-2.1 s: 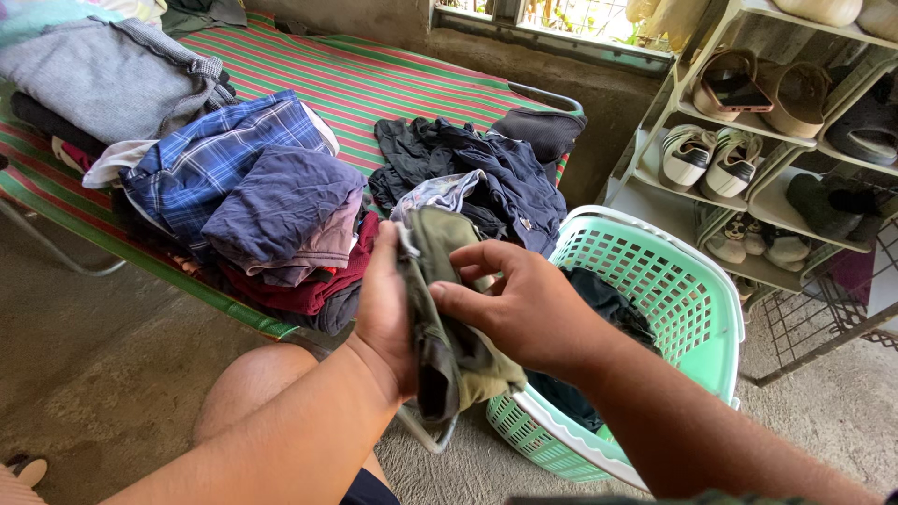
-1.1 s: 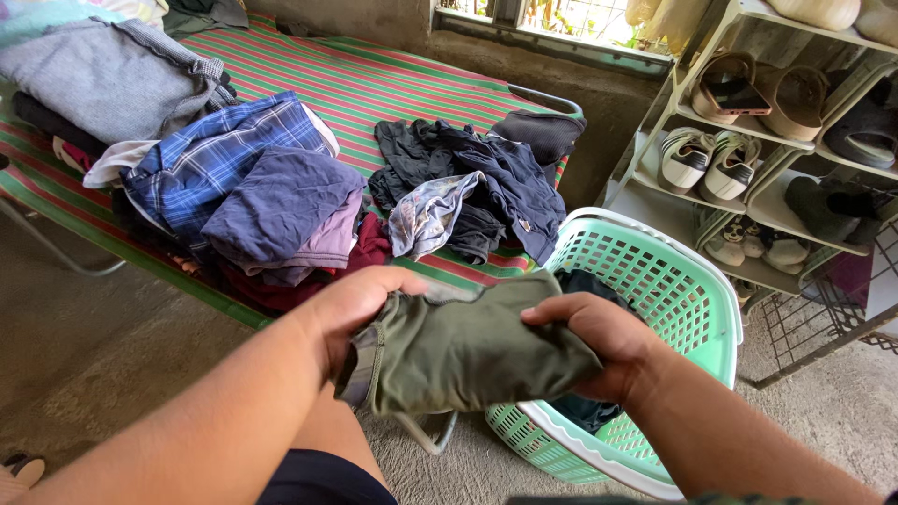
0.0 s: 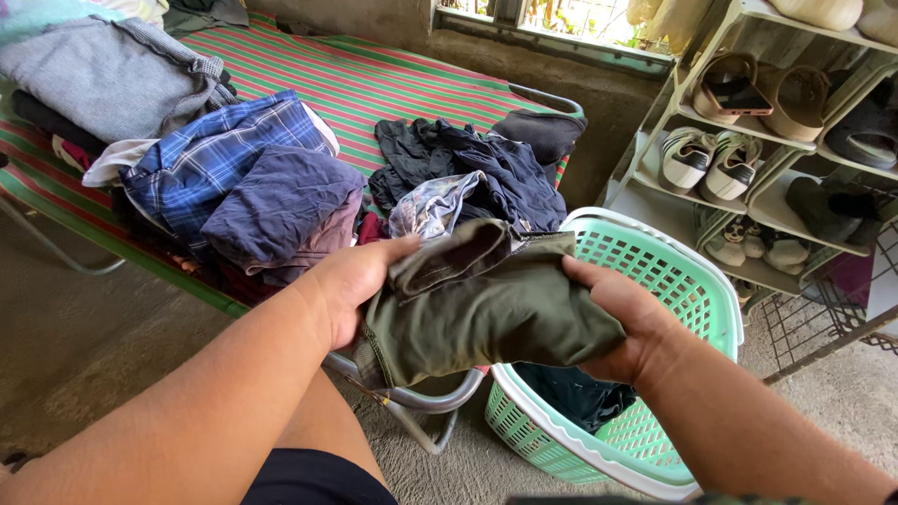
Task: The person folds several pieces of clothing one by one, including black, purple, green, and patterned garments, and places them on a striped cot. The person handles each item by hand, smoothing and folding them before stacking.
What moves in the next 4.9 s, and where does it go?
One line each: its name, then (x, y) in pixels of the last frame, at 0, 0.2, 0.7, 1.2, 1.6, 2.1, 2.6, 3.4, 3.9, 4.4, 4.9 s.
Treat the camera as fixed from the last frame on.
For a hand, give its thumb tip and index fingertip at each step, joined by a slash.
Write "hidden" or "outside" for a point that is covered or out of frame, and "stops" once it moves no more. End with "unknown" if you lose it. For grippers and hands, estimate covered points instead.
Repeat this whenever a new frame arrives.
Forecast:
olive green garment: (480, 306) (486, 311) (482, 307) (455, 299) (453, 341) (437, 305) (445, 326) stops
navy cartoon-print shorts: (429, 206) (429, 206) (429, 206) (429, 206) (429, 206) (429, 206) (429, 206) (550, 150) (553, 190) (504, 259) (536, 252)
left hand: (424, 236)/(449, 267) (437, 269)/(453, 271) (474, 248)/(478, 256) (432, 279)/(468, 278) (413, 333)/(419, 325) (410, 314)/(384, 268) (441, 280)/(429, 247) (513, 81)/(514, 52) (539, 144)/(534, 90) (445, 236)/(439, 227) (543, 199)/(541, 194)
right hand: (561, 263)/(513, 273) (567, 255)/(524, 269) (511, 233)/(498, 243) (496, 295)/(488, 287) (502, 335)/(497, 328) (463, 341)/(489, 283) (453, 380)/(461, 332) (518, 224)/(515, 219) (618, 174)/(566, 182) (562, 239)/(562, 266) (517, 251)/(494, 236)

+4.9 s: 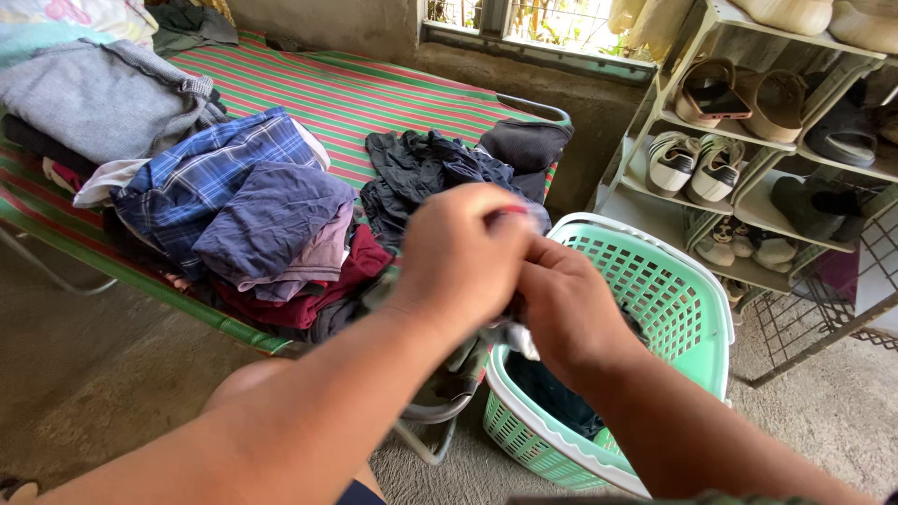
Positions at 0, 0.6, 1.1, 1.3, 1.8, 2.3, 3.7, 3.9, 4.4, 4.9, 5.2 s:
navy cartoon-print shorts: (516, 267) (506, 269) (487, 273) (488, 242) (455, 242) (487, 251) (486, 246) (494, 268) (481, 262) (488, 264) (478, 265)
left hand: (527, 212)/(525, 207) (476, 242)/(472, 238) (448, 227)/(443, 235) (458, 196)/(487, 206) (430, 186)/(449, 194) (457, 272)/(456, 258) (418, 182)/(439, 197) (490, 243)/(497, 265) (459, 181)/(482, 176) (477, 206)/(505, 218) (456, 182)/(483, 187)
right hand: (505, 262)/(482, 248) (490, 251)/(471, 252) (512, 237)/(497, 248) (505, 254)/(488, 253) (499, 277)/(497, 241) (572, 221)/(553, 227) (542, 232)/(522, 231) (543, 209)/(508, 207) (529, 237)/(507, 242) (535, 225)/(515, 235) (516, 245)/(493, 258)

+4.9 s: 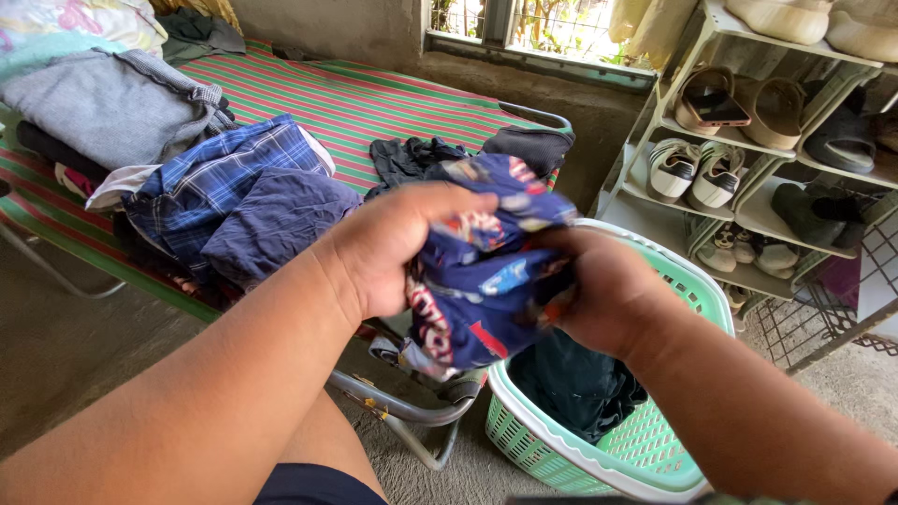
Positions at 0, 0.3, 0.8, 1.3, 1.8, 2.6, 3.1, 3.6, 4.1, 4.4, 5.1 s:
navy cartoon-print shorts: (488, 267) (478, 267) (485, 280) (528, 275) (555, 241) (477, 251) (439, 256) (457, 296) (442, 300) (444, 291) (484, 294)
left hand: (477, 209)/(505, 220) (455, 186)/(483, 191) (473, 202)/(490, 219) (511, 244)/(544, 271) (499, 238)/(561, 280) (477, 158)/(493, 181) (442, 168)/(457, 120) (513, 221)/(524, 177) (470, 219)/(475, 218) (481, 236)/(470, 205) (471, 270)/(459, 247)
right hand: (535, 228)/(515, 238) (515, 248)/(494, 261) (512, 260)/(493, 264) (610, 160)/(519, 177) (674, 105)/(573, 113) (509, 250)/(488, 241) (543, 216)/(533, 205) (471, 260)/(454, 276) (479, 256)/(487, 242) (509, 246)/(494, 250) (540, 230)/(512, 239)

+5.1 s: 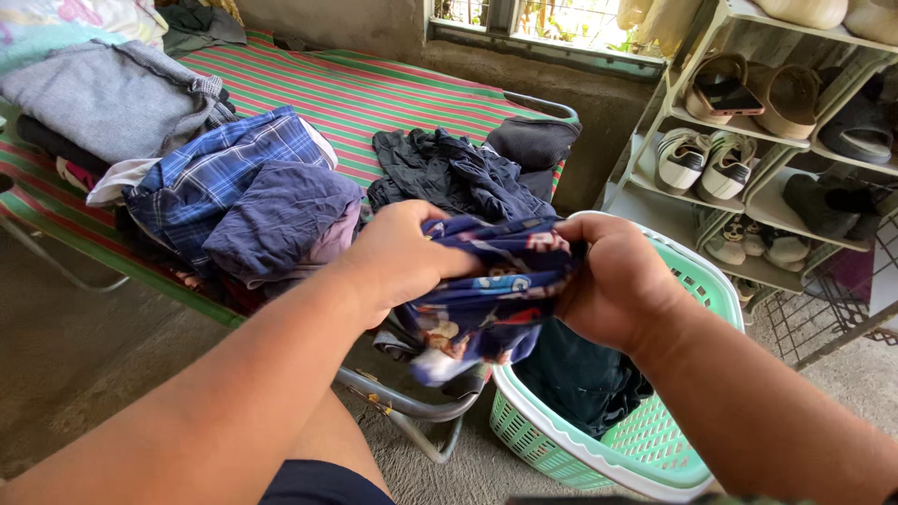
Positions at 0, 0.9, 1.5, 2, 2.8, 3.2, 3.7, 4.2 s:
navy cartoon-print shorts: (488, 288) (482, 284) (479, 279) (474, 268) (489, 282) (481, 276) (463, 283) (469, 284)
left hand: (475, 263)/(462, 240) (481, 261)/(497, 233) (441, 171)/(469, 185) (469, 183)/(495, 198) (502, 239)/(520, 251) (464, 205)/(485, 211) (477, 241)/(478, 226) (463, 219)/(486, 224)
right hand: (546, 222)/(517, 231) (529, 233)/(506, 236) (509, 269)/(502, 249) (514, 228)/(509, 239) (576, 216)/(546, 223) (545, 252)/(545, 260) (565, 243)/(539, 255) (530, 248)/(510, 255)

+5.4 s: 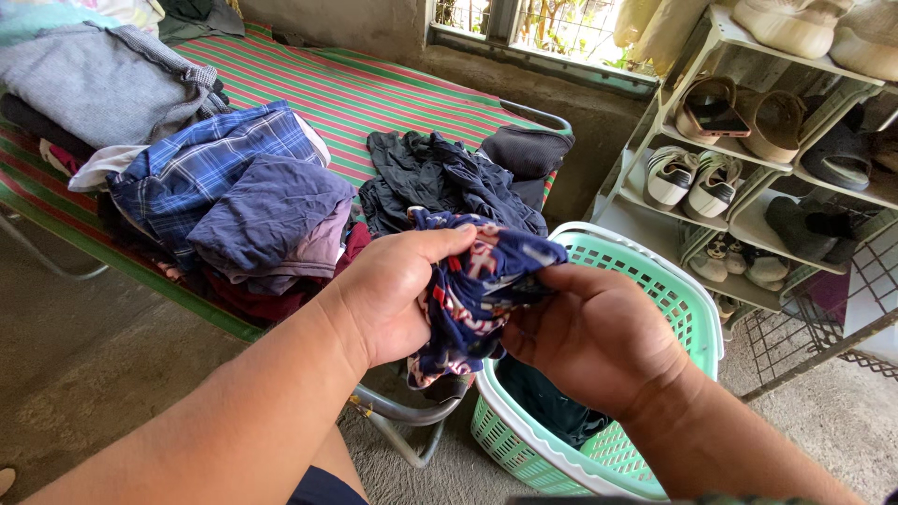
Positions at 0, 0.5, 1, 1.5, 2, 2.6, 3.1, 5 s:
navy cartoon-print shorts: (474, 288) (480, 285) (478, 297) (467, 291) (466, 274) (464, 283) (470, 277) (611, 130)
left hand: (469, 232)/(504, 245) (509, 293)/(515, 277) (469, 206)/(512, 237) (467, 204)/(493, 229) (427, 191)/(478, 208) (424, 190)/(478, 210) (456, 182)/(485, 208) unknown
right hand: (546, 269)/(509, 264) (555, 236)/(533, 223) (532, 273)/(512, 261) (527, 253)/(513, 273) (546, 267)/(553, 272) (580, 236)/(550, 242) (565, 248)/(547, 238) (667, 147)/(664, 139)

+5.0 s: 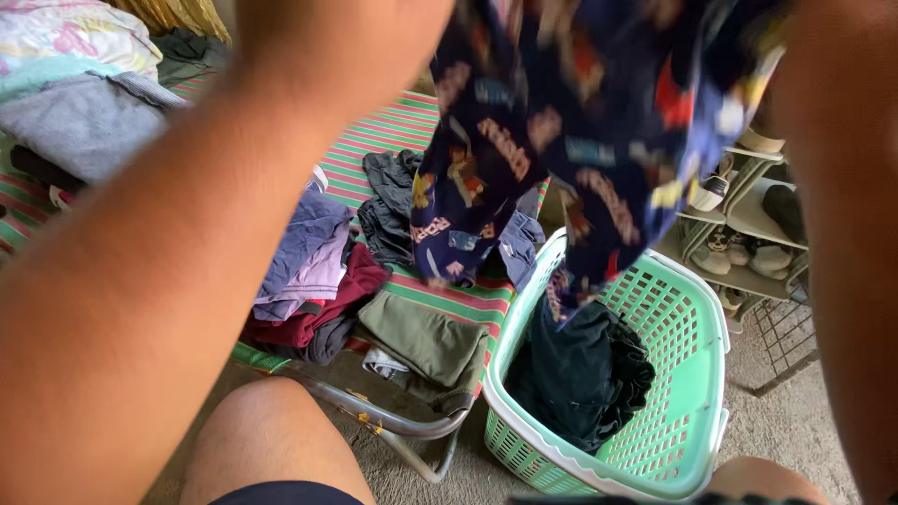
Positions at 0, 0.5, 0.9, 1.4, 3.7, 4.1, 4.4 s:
navy cartoon-print shorts: (575, 126) (523, 252) (497, 259) (499, 253) (509, 189) (492, 317) (464, 293)
right hand: (629, 138)/(627, 130) (658, 142)/(641, 143) (613, 236)/(606, 221) (591, 223)/(588, 204) (634, 22)/(539, 57) (551, 276)/(505, 282) (560, 217)/(546, 203)

